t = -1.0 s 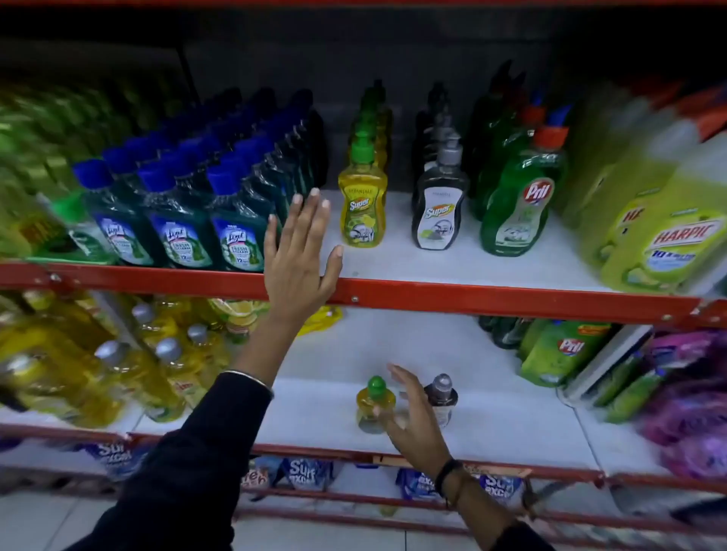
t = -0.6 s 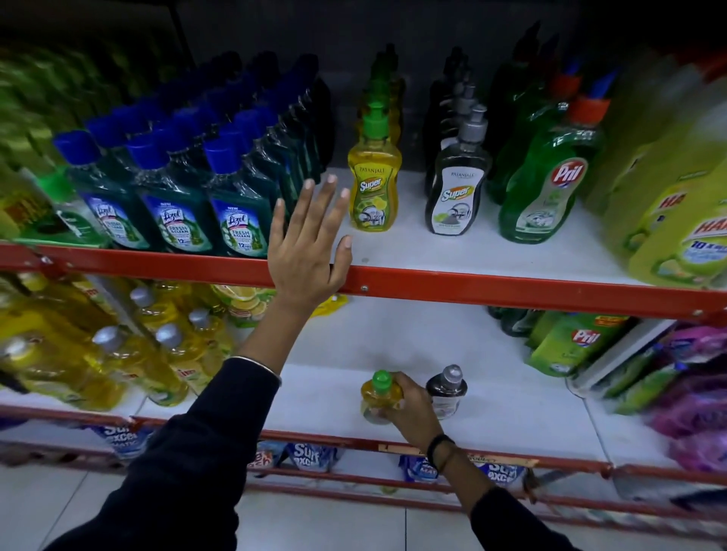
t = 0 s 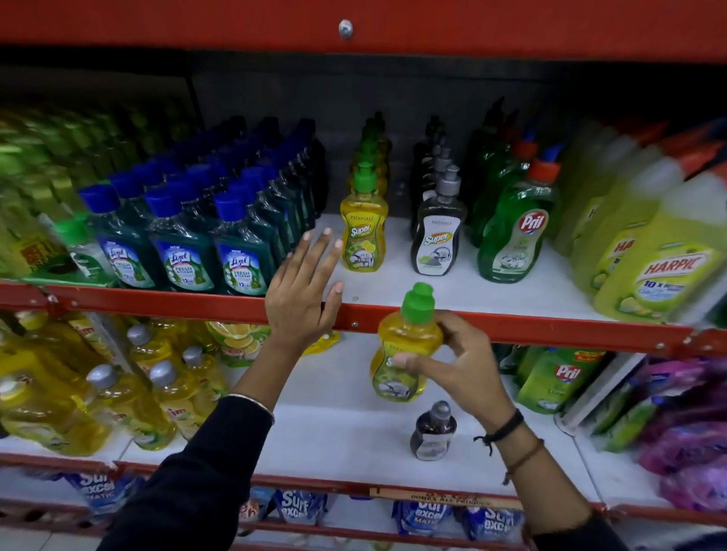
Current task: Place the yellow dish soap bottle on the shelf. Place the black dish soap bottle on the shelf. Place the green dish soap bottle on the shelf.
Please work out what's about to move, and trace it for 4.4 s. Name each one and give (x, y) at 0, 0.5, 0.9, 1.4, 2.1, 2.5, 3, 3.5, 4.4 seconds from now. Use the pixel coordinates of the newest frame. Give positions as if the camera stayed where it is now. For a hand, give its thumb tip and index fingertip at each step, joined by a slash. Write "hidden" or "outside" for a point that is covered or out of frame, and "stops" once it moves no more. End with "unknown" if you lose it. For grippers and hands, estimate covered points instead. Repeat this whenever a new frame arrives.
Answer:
yellow dish soap bottle with green cap: (406, 350) (378, 237) (363, 248) (370, 245) stops
black dish soap bottle with grey cap: (433, 433) (433, 433) (433, 433) (433, 433) (431, 434) (460, 344) (455, 248) (441, 254) (441, 254)
left hand: (338, 272)/(334, 234) (334, 272)/(332, 233) (334, 273)/(329, 234) (332, 272)/(328, 232) (333, 273)/(326, 231) (333, 274)/(326, 232) (335, 273)/(328, 232) (330, 270)/(316, 229) (418, 263)/(413, 221)
right hand: (394, 358)/(406, 319) (365, 237)/(386, 208) (349, 246)/(366, 223) (451, 362)/(450, 353) (439, 449)/(437, 424) (461, 353)/(469, 316) (456, 250)/(468, 220) (463, 254)/(463, 223) outside

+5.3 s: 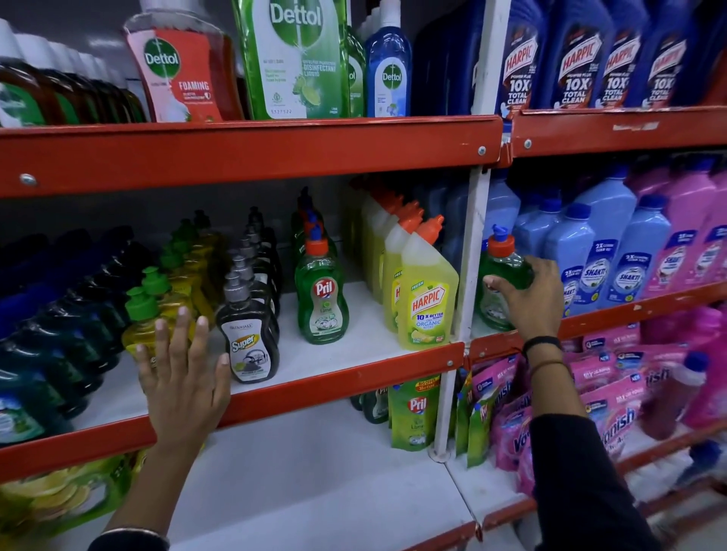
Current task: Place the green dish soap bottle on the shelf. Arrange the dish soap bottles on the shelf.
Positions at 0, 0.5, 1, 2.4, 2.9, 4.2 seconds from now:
green Pril dish soap bottle: (502, 286) (396, 290) (326, 312) stops
left hand: (217, 351)/(192, 313) (221, 354)/(197, 315) (224, 356)/(205, 318) (279, 325)/(298, 295) (173, 348)/(186, 310) (44, 374)/(72, 331)
right hand: (487, 276)/(520, 262) (394, 271)/(405, 247) (325, 297)/(333, 276) (380, 299)/(349, 310) (281, 341)/(273, 318) (192, 370)/(195, 336)

